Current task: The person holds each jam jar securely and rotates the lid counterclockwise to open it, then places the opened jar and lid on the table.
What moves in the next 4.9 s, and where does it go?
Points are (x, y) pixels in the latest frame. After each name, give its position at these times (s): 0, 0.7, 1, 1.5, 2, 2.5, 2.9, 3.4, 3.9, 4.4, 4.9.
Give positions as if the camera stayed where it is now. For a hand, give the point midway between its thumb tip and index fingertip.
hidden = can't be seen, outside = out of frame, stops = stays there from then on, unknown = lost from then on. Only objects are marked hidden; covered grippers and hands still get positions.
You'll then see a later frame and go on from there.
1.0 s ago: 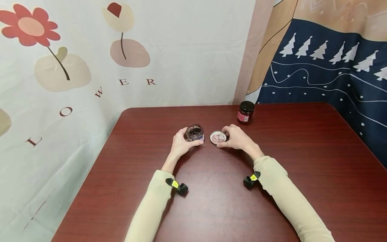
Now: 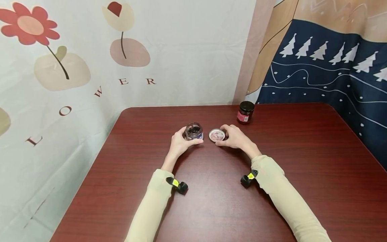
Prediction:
left hand: (192, 134) (190, 132) (188, 129) (184, 124) (181, 122) (181, 119) (183, 119) (187, 117) (190, 116) (195, 116) (201, 115)
right hand: (213, 137) (214, 136) (215, 135) (220, 125) (222, 117) (227, 113) (232, 110) (236, 110) stops

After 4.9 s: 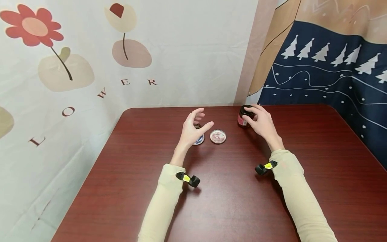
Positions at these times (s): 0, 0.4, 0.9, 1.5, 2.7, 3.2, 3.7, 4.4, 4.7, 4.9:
dark jam jar with pink label: (244, 119) (245, 121) (245, 124) (244, 126) (242, 130) stops
black jar lid: (247, 110) (247, 111) (247, 115) (246, 117) (244, 122) (242, 123) (242, 123) (242, 123) (244, 121) (245, 120)
left hand: (203, 116) (209, 116) (218, 119) (226, 123) (235, 128) (236, 128) (238, 129) (240, 130) (241, 128) (242, 127)
right hand: (240, 112) (242, 111) (240, 115) (239, 119) (235, 123) (234, 124) (234, 125) (235, 125) (235, 123) (236, 121)

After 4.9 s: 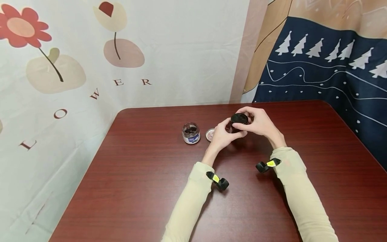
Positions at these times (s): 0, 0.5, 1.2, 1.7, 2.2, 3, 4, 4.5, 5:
dark jam jar with pink label: (238, 128) (238, 126) (237, 126) (235, 128) (232, 130) (229, 134) (222, 142) (220, 145) (221, 146)
black jar lid: (239, 118) (241, 116) (239, 117) (237, 119) (234, 121) (230, 125) (223, 134) (221, 137) (222, 137)
left hand: (237, 125) (239, 125) (238, 126) (236, 129) (232, 131) (228, 136) (220, 144) stops
right hand: (231, 120) (232, 117) (231, 118) (228, 120) (225, 122) (221, 128) (213, 137) (209, 139) (208, 140)

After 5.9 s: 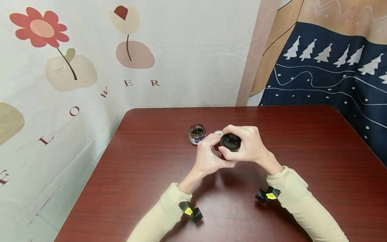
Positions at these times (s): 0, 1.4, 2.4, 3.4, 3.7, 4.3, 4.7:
dark jam jar with pink label: (229, 149) (227, 151) (227, 157) (225, 151) stops
black jar lid: (230, 141) (229, 143) (228, 150) (226, 143) (225, 140) stops
left hand: (228, 151) (230, 154) (232, 164) (230, 154) (228, 149) (226, 146) (228, 148)
right hand: (217, 142) (215, 142) (215, 151) (216, 144) (219, 141) stops

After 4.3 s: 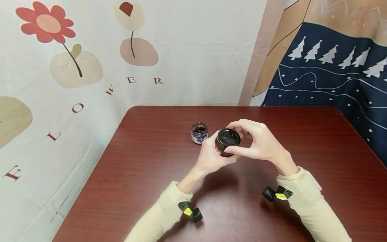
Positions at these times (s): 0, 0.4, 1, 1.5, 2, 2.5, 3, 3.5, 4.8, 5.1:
dark jam jar with pink label: (227, 146) (227, 148) (227, 150) (226, 154) (226, 158) (224, 145) (226, 144) (227, 147) (227, 161) (227, 165)
black jar lid: (229, 138) (228, 139) (229, 142) (228, 146) (228, 150) (226, 136) (228, 136) (229, 139) (230, 154) (230, 157)
left hand: (229, 145) (231, 148) (233, 156) (231, 166) (232, 167) (230, 148) (226, 146) (228, 149) (233, 171) (231, 176)
right hand: (222, 140) (222, 140) (222, 144) (222, 147) (223, 151) (224, 138) (221, 140) (222, 143) (224, 156) (223, 159)

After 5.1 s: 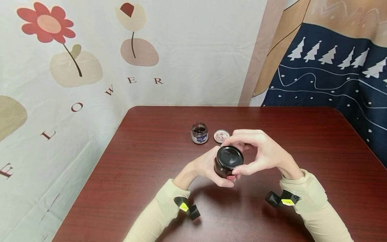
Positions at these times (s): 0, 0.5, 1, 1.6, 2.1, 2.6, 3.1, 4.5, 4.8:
dark jam jar with pink label: (227, 165) (225, 155) (226, 147) (228, 147) (228, 149) (229, 152) (229, 156) (223, 153) (224, 153)
black jar lid: (230, 157) (227, 147) (228, 138) (230, 139) (231, 141) (232, 144) (232, 148) (233, 143) (234, 141)
left hand: (231, 176) (230, 168) (231, 148) (228, 147) (230, 151) (233, 155) (234, 160) (230, 163) (230, 163)
right hand: (223, 158) (222, 147) (222, 140) (223, 143) (223, 144) (224, 147) (225, 150) (226, 144) (228, 142)

